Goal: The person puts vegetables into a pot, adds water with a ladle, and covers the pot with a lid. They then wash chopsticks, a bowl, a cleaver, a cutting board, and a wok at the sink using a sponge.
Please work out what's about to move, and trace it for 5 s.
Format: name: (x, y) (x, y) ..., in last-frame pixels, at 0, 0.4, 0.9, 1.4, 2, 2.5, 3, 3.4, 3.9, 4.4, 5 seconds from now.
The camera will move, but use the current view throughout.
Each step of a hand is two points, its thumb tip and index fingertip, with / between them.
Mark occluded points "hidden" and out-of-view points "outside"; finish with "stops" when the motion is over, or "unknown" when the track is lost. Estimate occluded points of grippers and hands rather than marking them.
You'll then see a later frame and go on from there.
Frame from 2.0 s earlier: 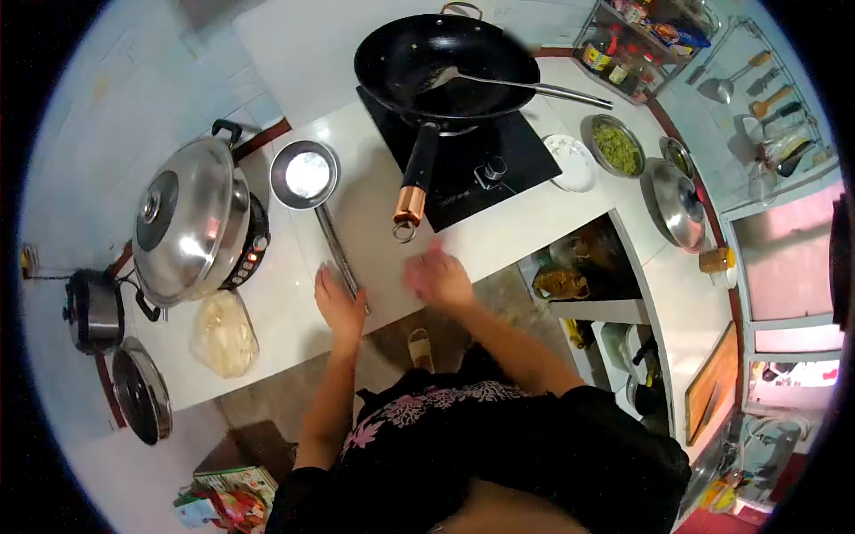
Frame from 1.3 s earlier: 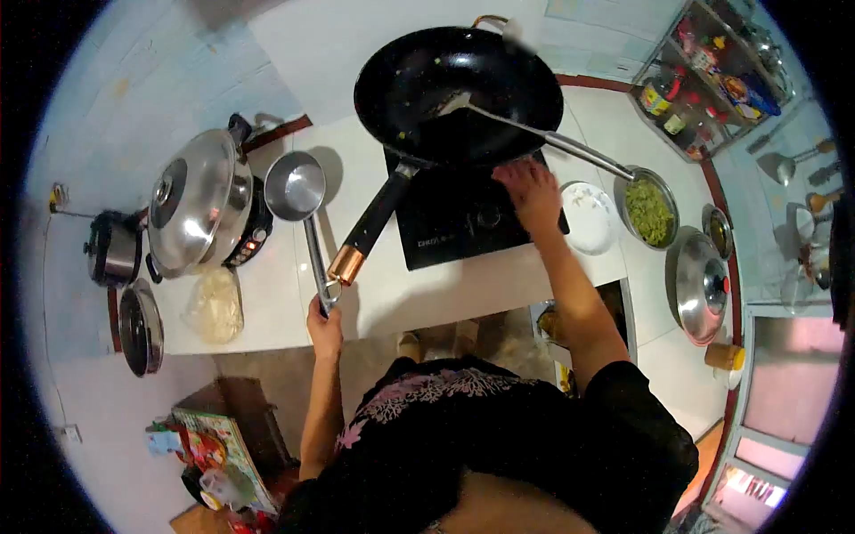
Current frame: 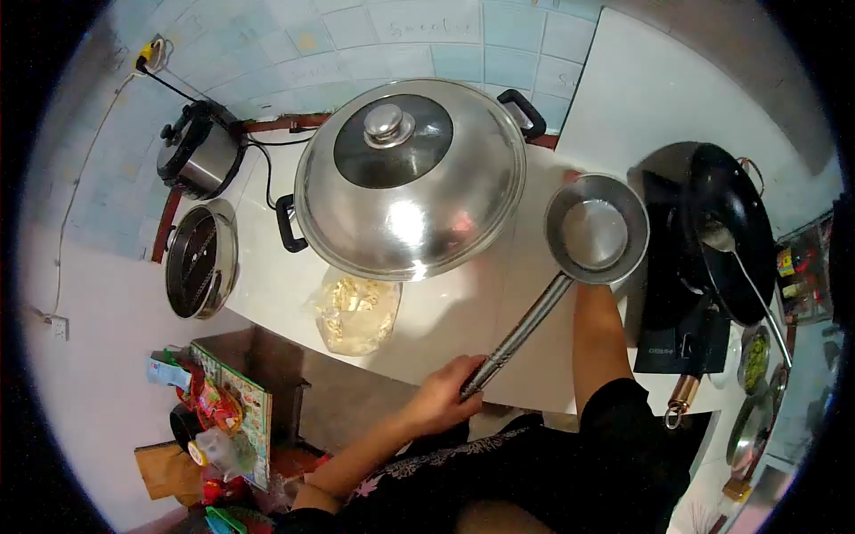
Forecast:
long-handled steel ladle: (581, 251) (569, 245) (575, 234) (572, 236) (572, 236) (572, 236) (572, 236) (572, 236) (585, 414) outside hidden
pink and green cloth: (570, 176) (534, 360) (622, 368) (584, 344) (586, 359) stops
large domed steel pot lid with glass center: (405, 176) (405, 176) (405, 176) (402, 165) (313, 83) (350, 149) (410, 182) stops
left hand: (479, 396)/(481, 358) (508, 371)/(506, 346) (535, 357)/(530, 335) (392, 143)/(379, 122) (243, 17)/(242, 15) (314, 95)/(309, 69) (401, 124)/(393, 98) (552, 319)/(528, 278) (530, 478)/(522, 480) outside unknown
right hand: (600, 218)/(606, 207) (512, 387)/(503, 374) (621, 397)/(630, 383) (584, 388)/(590, 375) (535, 407)/(541, 400) (495, 411)/(500, 403) (480, 493)/(486, 488) outside/(467, 531) outside outside outside

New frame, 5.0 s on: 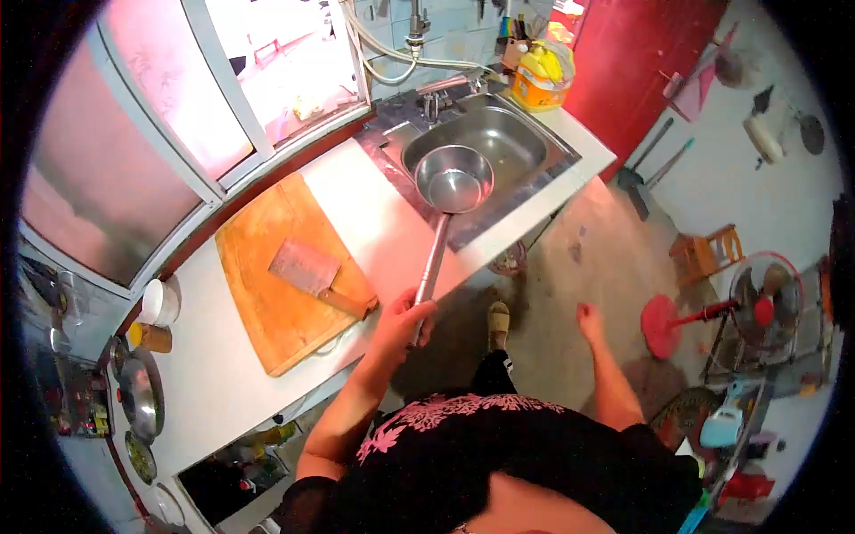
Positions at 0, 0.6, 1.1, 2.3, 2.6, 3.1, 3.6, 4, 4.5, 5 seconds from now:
long-handled steel ladle: (450, 198) (485, 120) (498, 103) (485, 142) (414, 335) outside hidden hidden hidden hidden
chrome faucet lever: (462, 83) (460, 63) (459, 73) hidden hidden hidden hidden hidden hidden hidden
left hand: (434, 304)/(431, 301) (497, 172)/(492, 175) (511, 149)/(512, 154) (493, 209)/(491, 212) (453, 405)/(451, 399) outside unknown
right hand: (576, 308)/(577, 307) (461, 82)/(451, 72) (463, 85)/(449, 79) (445, 99)/(439, 81) (475, 225)/(454, 206) (266, 492)/(270, 487) outside unknown

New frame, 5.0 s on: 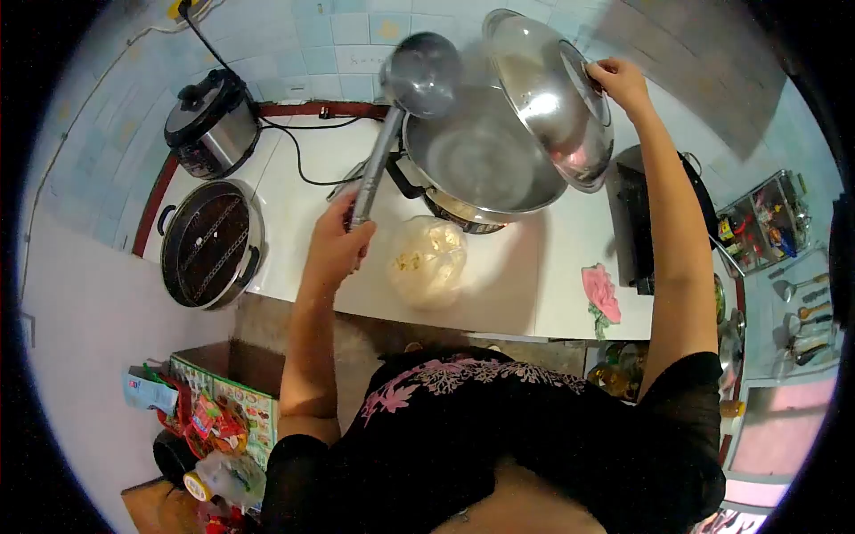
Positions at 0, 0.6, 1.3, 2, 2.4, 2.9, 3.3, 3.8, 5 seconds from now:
long-handled steel ladle: (410, 93) (444, 111) (288, 190) (278, 188) (286, 183) (287, 193) stops
large domed steel pot lid with glass center: (550, 100) (566, 115) (489, 143) (497, 140) stops
left hand: (373, 225)/(369, 197) (397, 222)/(395, 184) (314, 287)/(310, 274) (319, 253)/(317, 253) (330, 240)/(332, 240) (320, 259)/(307, 254) (626, 431)/(638, 419) (634, 498)/(649, 499) (687, 342)/(684, 341)
right hand: (589, 66)/(597, 69) (596, 78)/(605, 81) (495, 107)/(506, 102) (522, 243)/(518, 238) (529, 320)/(526, 321) (561, 398)/(561, 393) (607, 449)/(603, 447) (655, 462)/(653, 452) (715, 357)/(710, 350)

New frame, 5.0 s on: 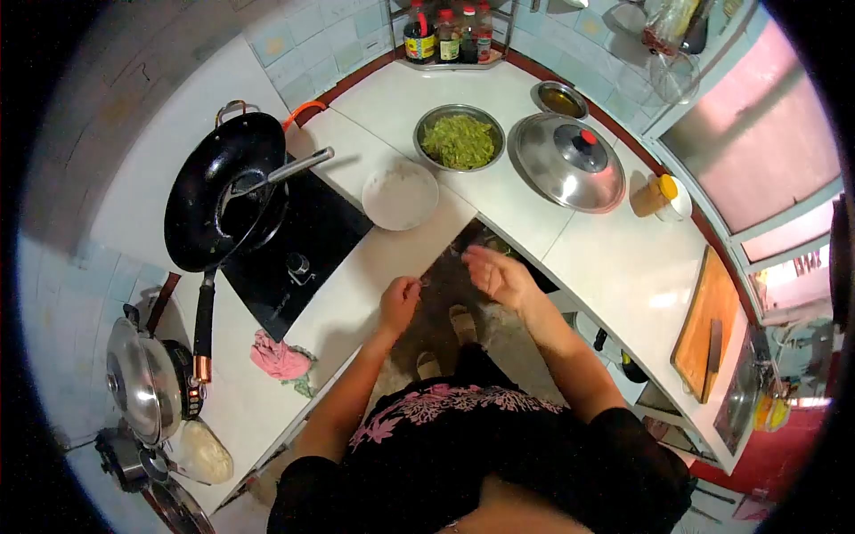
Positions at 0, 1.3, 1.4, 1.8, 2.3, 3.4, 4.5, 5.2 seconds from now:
steel bowl of green beans: (458, 139) (607, 246) (629, 276) (664, 291) (685, 279) stops
white patterned plate: (399, 195) (417, 207) (438, 215) (574, 267) (625, 276) (639, 285) stops
left hand: (416, 286)/(416, 284) (411, 240)/(412, 239) (429, 245)/(429, 244) (553, 289)/(553, 289) (617, 296)/(615, 297) (666, 417)/(670, 414) (758, 408)/(758, 407) (755, 407)/(754, 406)
right hand: (486, 251)/(472, 248) (623, 291)/(615, 289) (633, 316)/(627, 314) (664, 321)/(658, 320) (694, 344)/(685, 343) (717, 432)/(712, 430) (797, 405)/(795, 408) (805, 400)/(805, 400)

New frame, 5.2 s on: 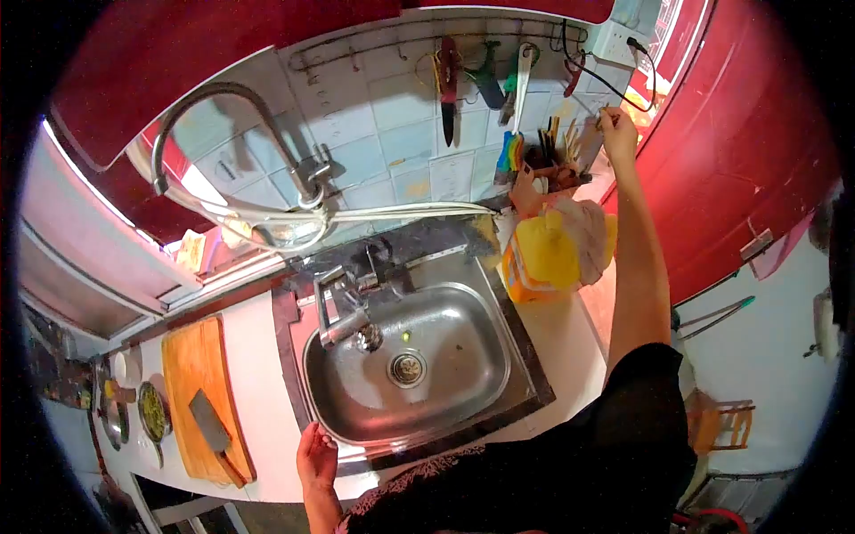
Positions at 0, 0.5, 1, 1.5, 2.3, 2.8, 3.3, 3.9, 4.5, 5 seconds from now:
steel bowl of green beans: (152, 411) (152, 411) (152, 411) (152, 411) (151, 411) (126, 439) (124, 461) stops
pair of wooden chopsticks: (589, 111) (337, 492) outside outside (175, 458) (126, 466) (133, 479) stops
left hand: (308, 430)/(315, 423) (328, 522)/(315, 490) outside outside (163, 433)/(167, 429) (136, 462)/(139, 455) (135, 479)/(137, 475) stops
right hand: (604, 113)/(606, 113) (332, 460)/(325, 454) (182, 495)/(184, 507) outside (172, 455)/(174, 450) (126, 467)/(124, 462) (136, 482)/(130, 475) (131, 480)/(126, 473) (137, 485)/(134, 478) (131, 475)/(127, 469)

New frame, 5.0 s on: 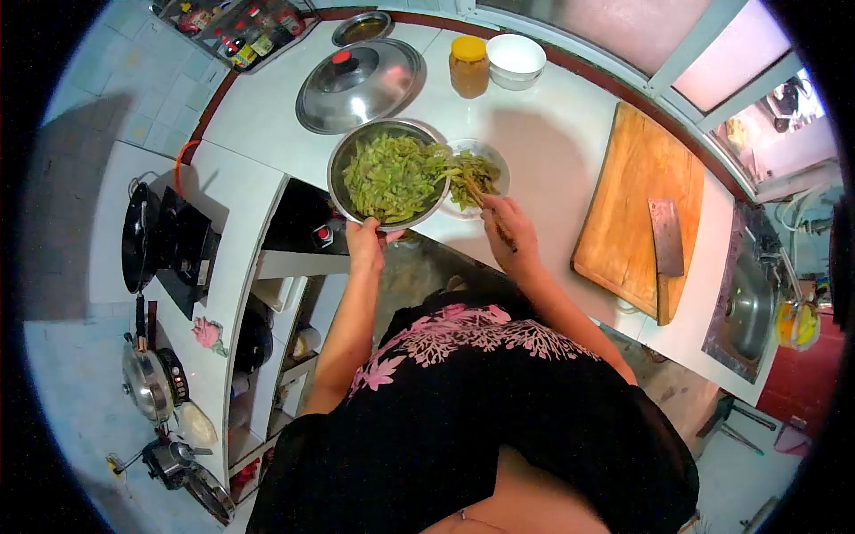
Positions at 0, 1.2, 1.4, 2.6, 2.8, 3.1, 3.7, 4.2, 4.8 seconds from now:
steel bowl of green beans: (390, 175) (370, 183) (365, 177) (398, 161) (400, 159) (397, 158) (406, 154) (398, 147) (403, 145)
pair of wooden chopsticks: (486, 210) (475, 209) (439, 211) (448, 204) (439, 203) (453, 204) (453, 176) (469, 192) (456, 173)
left hand: (378, 219)/(371, 201) (373, 228)/(384, 229) (369, 227)/(378, 227) (392, 209)/(400, 216) (393, 211)/(400, 218) (390, 209)/(399, 215) (394, 206)/(403, 215) (388, 197)/(399, 206) (390, 198)/(403, 205)
right hand: (492, 215)/(490, 199) (477, 206)/(472, 192) (445, 220)/(437, 201) (451, 216)/(448, 194) (440, 219)/(437, 195) (457, 220)/(453, 194) (448, 181)/(447, 163) (469, 190)/(468, 178) (458, 177)/(455, 162)

